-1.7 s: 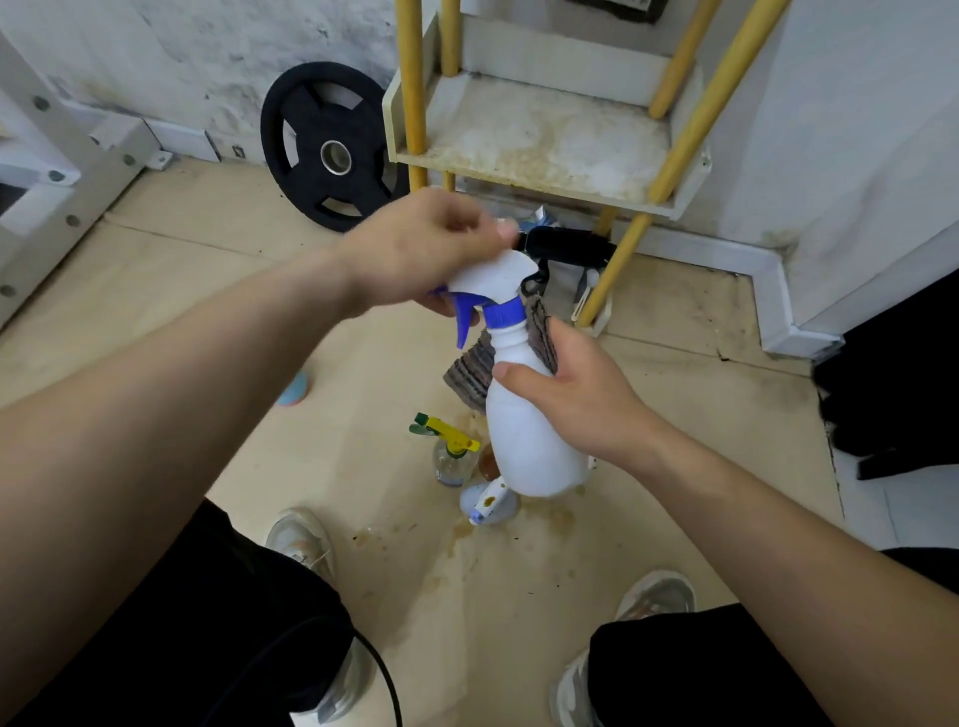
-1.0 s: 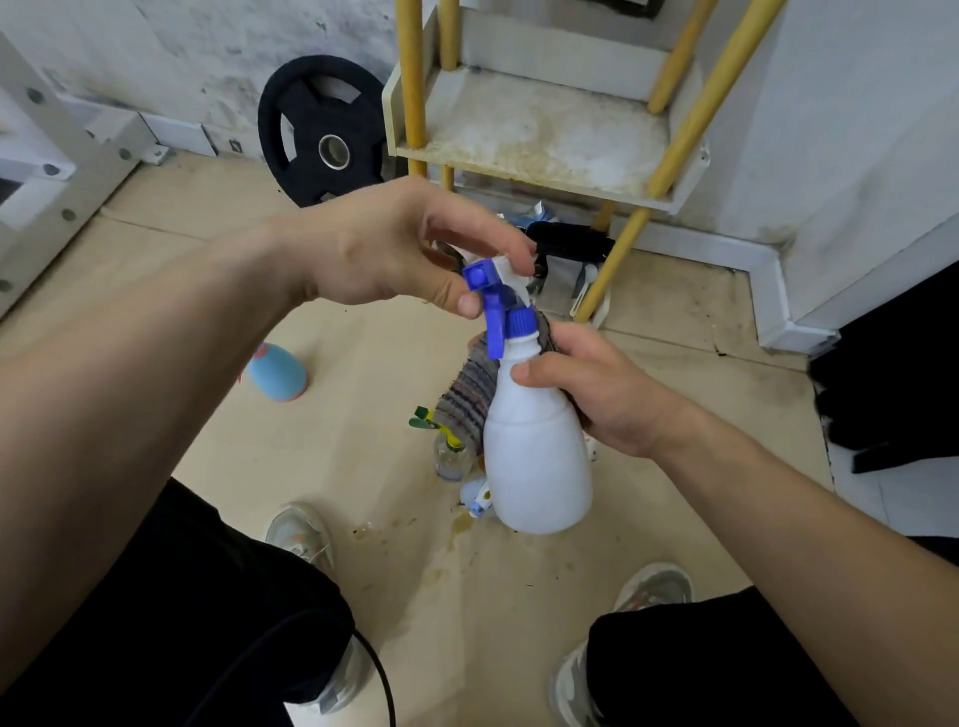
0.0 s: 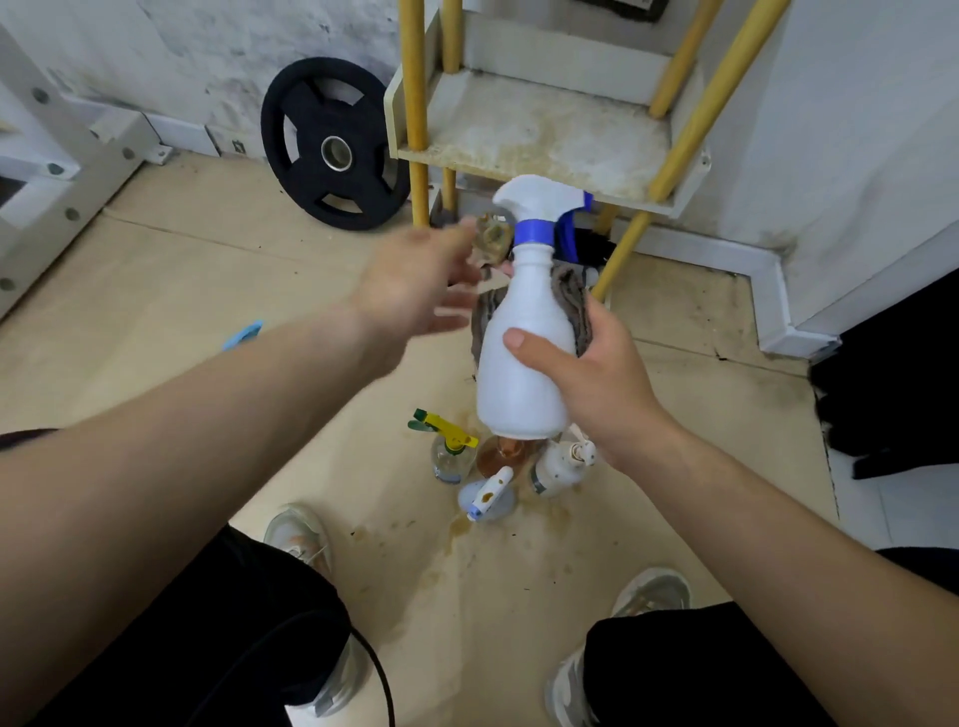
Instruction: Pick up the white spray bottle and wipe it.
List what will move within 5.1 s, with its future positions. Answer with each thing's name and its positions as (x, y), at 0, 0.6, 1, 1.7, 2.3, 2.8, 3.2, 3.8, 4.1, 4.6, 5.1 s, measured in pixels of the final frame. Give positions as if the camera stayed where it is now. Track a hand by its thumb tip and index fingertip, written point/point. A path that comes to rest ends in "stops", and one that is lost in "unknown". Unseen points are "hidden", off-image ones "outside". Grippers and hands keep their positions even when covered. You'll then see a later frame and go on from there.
white spray bottle with blue trigger: (529, 322) (573, 249) (556, 243) (564, 255) (545, 291) (513, 346) (514, 323) (522, 347) (521, 326) (514, 370) (493, 379)
grey striped cloth: (566, 300) (617, 257) (591, 239) (610, 321) (618, 231) (563, 250) (581, 228) (557, 256) (584, 251) (541, 295) (538, 296)
left hand: (479, 225)/(479, 261) (540, 272)/(541, 272) (557, 264)/(571, 289) (543, 317)/(563, 205) (595, 341)/(590, 251) (587, 350)/(566, 316) (562, 334)/(567, 303) (573, 367)/(567, 323) (562, 351)/(558, 294) (555, 395)/(541, 343) (560, 388)/(534, 341)
right hand: (507, 336)/(525, 293) (592, 251)/(629, 203) (591, 273)/(607, 205) (635, 245)/(606, 232) (639, 237)/(606, 225) (593, 268)/(559, 249) (601, 281)/(587, 232) (588, 281)/(560, 242) (608, 272)/(582, 243) (562, 312)/(527, 304) (543, 330)/(524, 302)

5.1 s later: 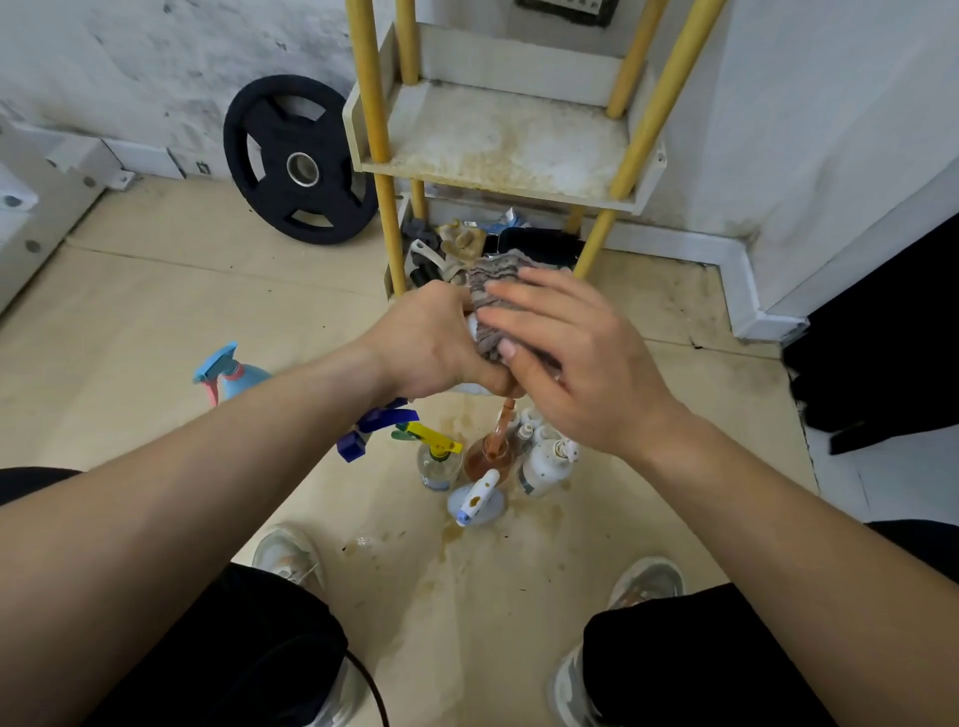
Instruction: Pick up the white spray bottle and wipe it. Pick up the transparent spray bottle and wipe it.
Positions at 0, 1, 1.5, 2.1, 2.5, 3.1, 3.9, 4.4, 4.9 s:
white spray bottle with blue trigger: (465, 384) (497, 329) (482, 304) (454, 349) (459, 387) (270, 368) (267, 390) (292, 408) (292, 408)
grey striped cloth: (502, 300) (569, 330) (537, 339) (483, 432) (475, 437) (356, 404) (338, 435) (358, 382) (494, 380)
left hand: (530, 388)/(503, 344) (534, 349)/(506, 305) (491, 273)/(486, 297) (459, 292)/(432, 328) (474, 400)/(479, 356) (286, 351)/(284, 325) (266, 374)/(276, 365) (289, 367)/(298, 353) (409, 440)/(420, 411)
right hand: (509, 333)/(489, 307) (589, 272)/(553, 269) (535, 311)/(514, 327) (485, 363)/(481, 383) (453, 366)/(447, 382) (356, 395)/(355, 391) (350, 421)/(342, 423) (374, 373)/(359, 371) (505, 370)/(489, 361)

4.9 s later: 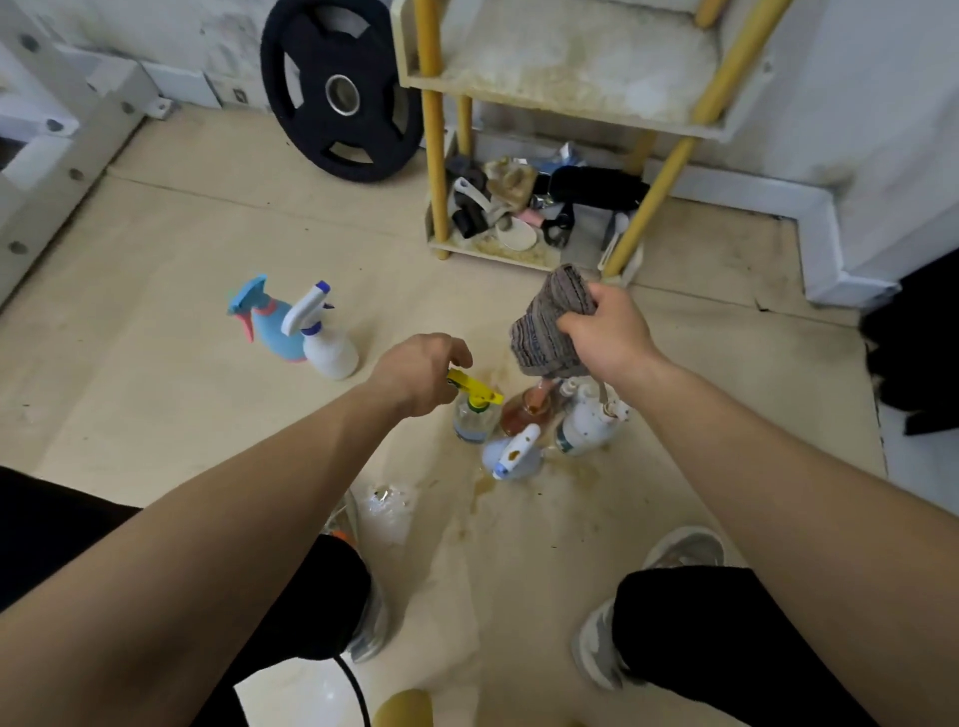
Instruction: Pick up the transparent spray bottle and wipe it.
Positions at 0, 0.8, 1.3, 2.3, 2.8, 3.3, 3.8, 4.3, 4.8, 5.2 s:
transparent spray bottle with yellow-green head: (475, 412) (463, 397) (503, 278) (552, 244) (571, 264) (538, 254) (571, 281) (585, 288) (592, 290) (591, 296)
grey striped cloth: (548, 327) (574, 304) (531, 173) (600, 173) (611, 181) (564, 162) (596, 232) (599, 230) (608, 247) (615, 259)
left hand: (450, 388)/(462, 359) (471, 367)/(469, 360) (498, 196)/(488, 193) (554, 147)/(532, 148) (563, 148)/(554, 144) (532, 126)/(515, 131) (561, 148)/(550, 139) (581, 162)/(568, 158) (593, 169)/(581, 161) (592, 183)/(581, 175)
right hand: (561, 316)/(544, 304) (593, 290)/(572, 287) (551, 215)/(519, 106) (582, 167)/(574, 207) (593, 194)/(554, 188) (547, 227)/(560, 140) (582, 187)/(550, 160) (607, 141)/(588, 197) (618, 173)/(618, 216) (614, 185)/(608, 219)

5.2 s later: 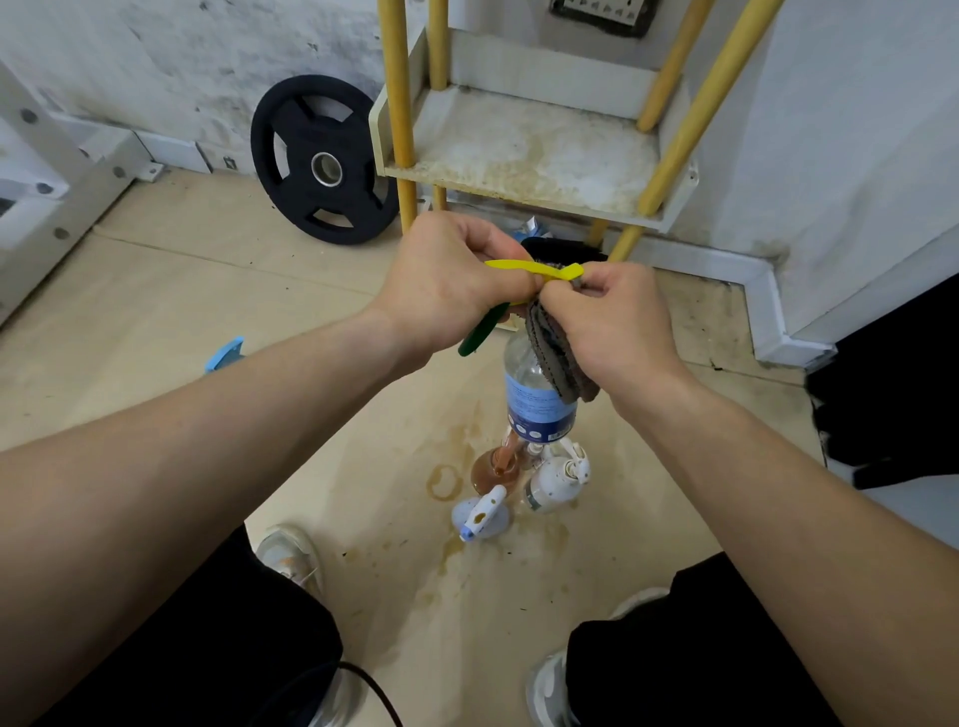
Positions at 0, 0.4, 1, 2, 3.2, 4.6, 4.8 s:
transparent spray bottle with yellow-green head: (536, 381) (515, 353) (491, 354) (506, 321) (517, 303) (521, 333) (509, 332)
grey striped cloth: (557, 348) (551, 320) (554, 324) (564, 318) (582, 252) (543, 213) (576, 278)
left hand: (534, 287)/(524, 280) (510, 264)/(502, 257) (504, 281)/(497, 265) (539, 312)/(523, 269) (532, 232)/(556, 214) (529, 247)/(554, 250) (512, 256)/(539, 259)
right hand: (553, 287)/(551, 313) (562, 268)/(530, 275) (521, 301)/(522, 277) (539, 252)/(567, 269) (568, 207)/(590, 192) (563, 229)/(543, 213) (577, 229)/(573, 203)

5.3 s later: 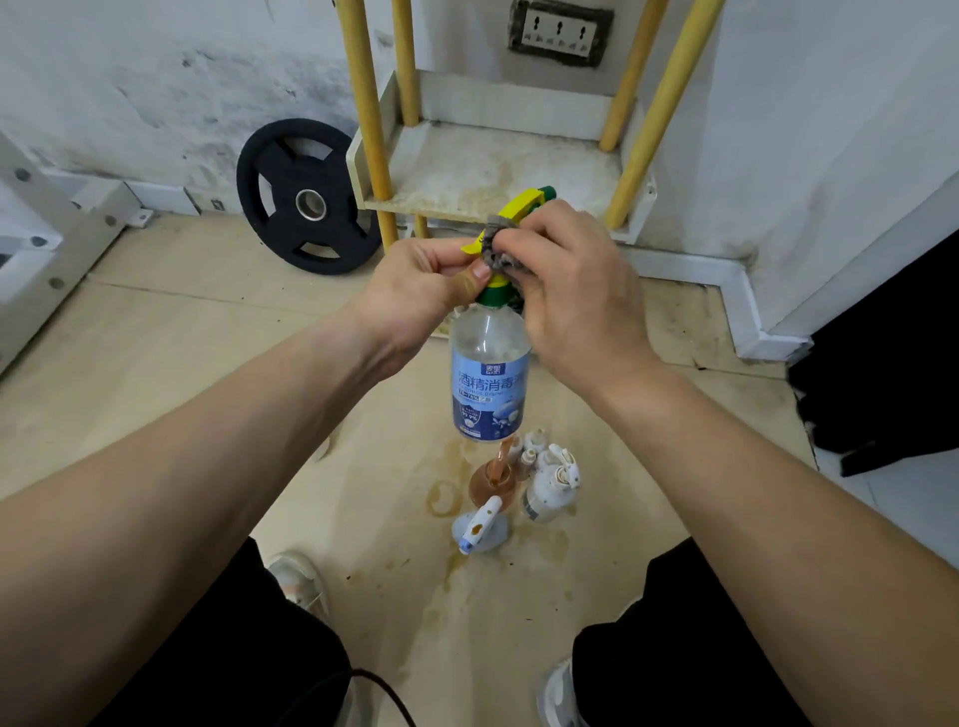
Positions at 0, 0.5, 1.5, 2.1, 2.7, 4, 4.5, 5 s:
transparent spray bottle with yellow-green head: (491, 345) (487, 339) (481, 305) (463, 299) (511, 284) (482, 229) (494, 229) (496, 228)
grey striped cloth: (501, 252) (527, 295) (501, 250) (490, 273) (558, 282) (532, 279) (540, 241) (550, 233)
left hand: (491, 273)/(514, 264) (488, 271)/(508, 252) (444, 222)/(462, 222) (408, 203)/(432, 199) (470, 261)/(477, 272) (439, 211)/(483, 234) (504, 226)/(471, 228) (455, 227)/(496, 244)
right hand: (521, 257)/(506, 245) (519, 261)/(504, 242) (496, 271)/(482, 227) (446, 292)/(483, 216) (504, 270)/(520, 246) (522, 277)/(539, 205) (508, 272)/(548, 195) (514, 274)/(543, 190)

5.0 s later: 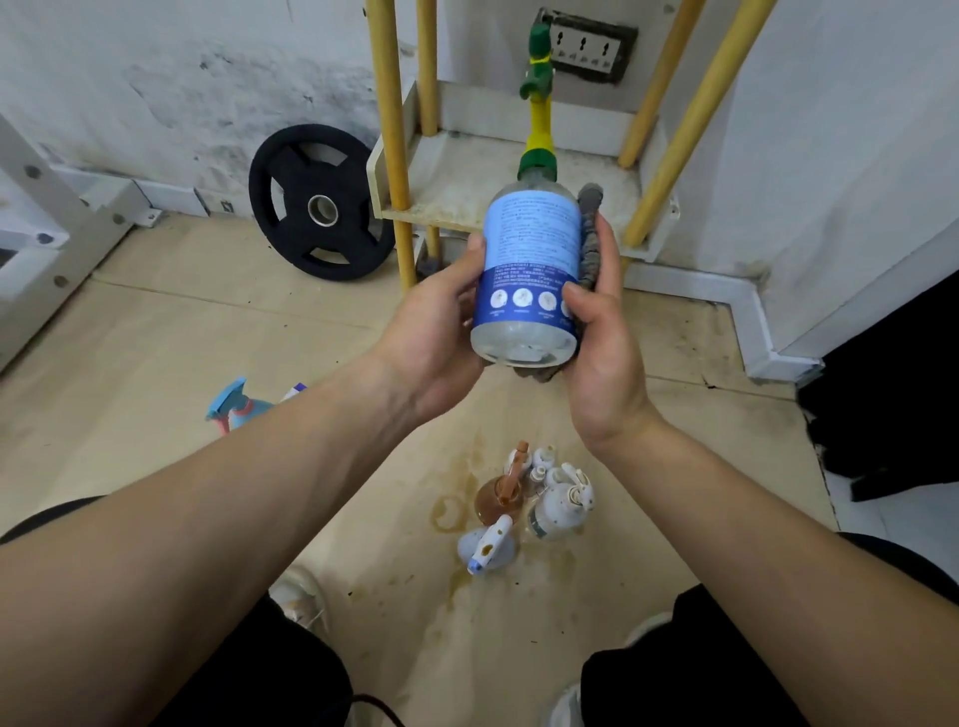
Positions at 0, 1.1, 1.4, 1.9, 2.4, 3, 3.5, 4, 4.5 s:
transparent spray bottle with yellow-green head: (530, 247) (536, 262) (528, 275) (525, 266) (506, 278) (509, 285) (520, 281) (527, 304) (527, 292)
grey striped cloth: (587, 255) (591, 279) (579, 260) (579, 261) (542, 249) (559, 287) (528, 362) (526, 384) (570, 353)
left hand: (488, 245)/(528, 263) (520, 237)/(533, 263) (532, 245)/(561, 270) (486, 244)/(514, 247) (540, 214)/(515, 251) (478, 245)/(523, 270) (480, 296)/(497, 237) (545, 364)/(530, 243) (570, 330)/(546, 253)
right hand: (550, 296)/(579, 210) (580, 269)/(571, 234) (568, 269)/(573, 219) (567, 278)/(582, 223) (543, 290)/(555, 218) (548, 296)/(548, 235) (578, 264)/(534, 256) (608, 284)/(529, 289) (606, 259)/(553, 258)

